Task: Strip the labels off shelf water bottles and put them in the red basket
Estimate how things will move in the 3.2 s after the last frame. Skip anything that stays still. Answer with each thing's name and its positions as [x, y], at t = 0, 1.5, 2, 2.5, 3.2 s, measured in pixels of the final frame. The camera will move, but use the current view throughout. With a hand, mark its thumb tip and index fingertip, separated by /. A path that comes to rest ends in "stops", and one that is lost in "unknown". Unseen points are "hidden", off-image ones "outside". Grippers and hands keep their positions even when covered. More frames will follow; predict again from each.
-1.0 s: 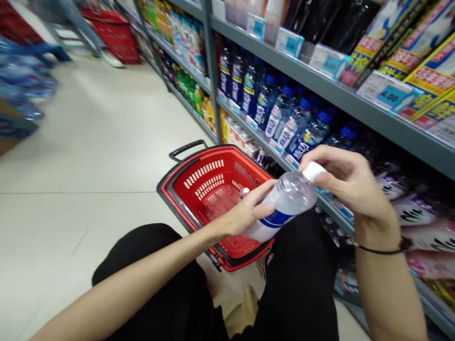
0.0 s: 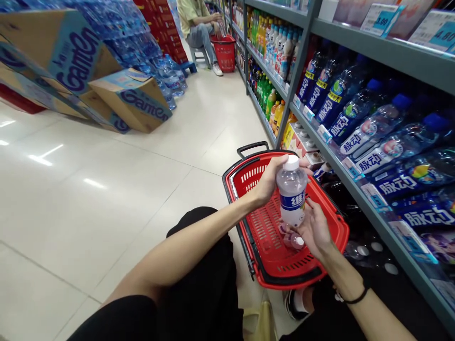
clear bottle with blue label and white cap: [292, 192] [286, 207] [279, 211] [282, 213] [286, 214]
left hand: [293, 153]/[312, 168] [299, 186]/[281, 187] [293, 201]/[290, 195] [289, 211]/[289, 206] [290, 213]/[289, 206]
right hand: [304, 198]/[293, 201] [297, 202]/[289, 208] [301, 209]/[301, 211] [301, 236]/[304, 238] [299, 241]/[303, 242]

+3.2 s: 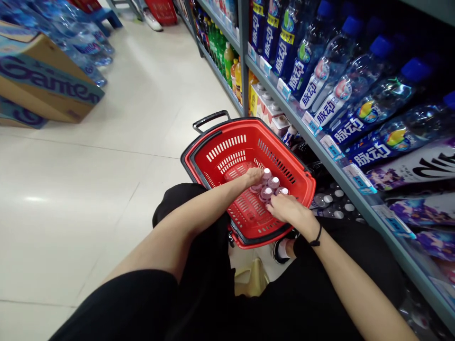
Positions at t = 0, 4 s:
right hand: [268, 204]/[273, 205] [263, 209]/[265, 211]

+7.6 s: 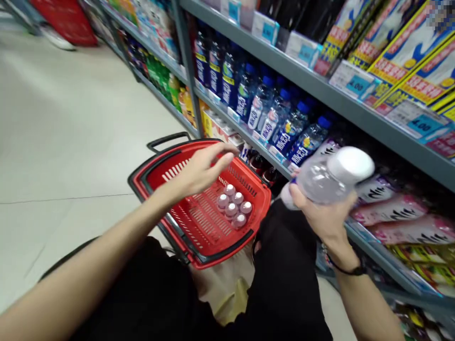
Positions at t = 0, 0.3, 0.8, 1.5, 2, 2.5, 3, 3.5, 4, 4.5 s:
clear bottle with blue label and white cap: [323, 180] [227, 178] [213, 178] [216, 178] [222, 176] [220, 175] [219, 178] [215, 181] stops
left hand: [236, 155]/[240, 153] [226, 178]/[225, 163] [210, 165]/[208, 156] [206, 150]/[205, 162] [196, 143]/[202, 161] [196, 139]/[205, 159] [196, 144]/[202, 162] [197, 148]/[198, 167] [198, 148]/[203, 165] [200, 155]/[199, 171]
right hand: [284, 186]/[309, 165] [212, 182]/[225, 152] [210, 207]/[216, 193] [214, 200]/[220, 189] [235, 171]/[217, 189] [232, 173]/[225, 185] [231, 181]/[220, 203] [227, 185]/[214, 209] stops

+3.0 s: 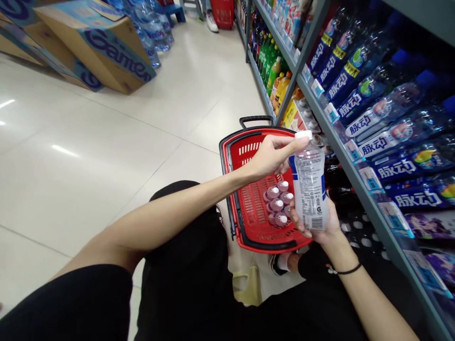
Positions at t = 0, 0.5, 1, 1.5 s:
left hand: [313, 140]/[301, 159] [322, 147]/[299, 163] [321, 147]/[304, 163] [320, 156]/[301, 169]
right hand: [316, 190]/[293, 206] [309, 192]/[286, 209] [304, 190]/[284, 207] [307, 190]/[286, 206]

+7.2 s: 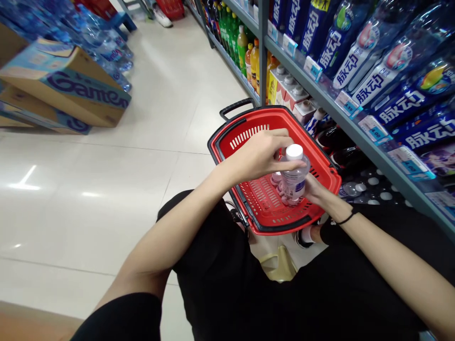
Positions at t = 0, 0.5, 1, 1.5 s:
clear bottle with blue label and white cap: [294, 176] [277, 172] [267, 152] [274, 160]
left hand: [303, 163]/[288, 161] [279, 166]/[275, 164] [270, 147]/[265, 145] [278, 157]/[273, 155]

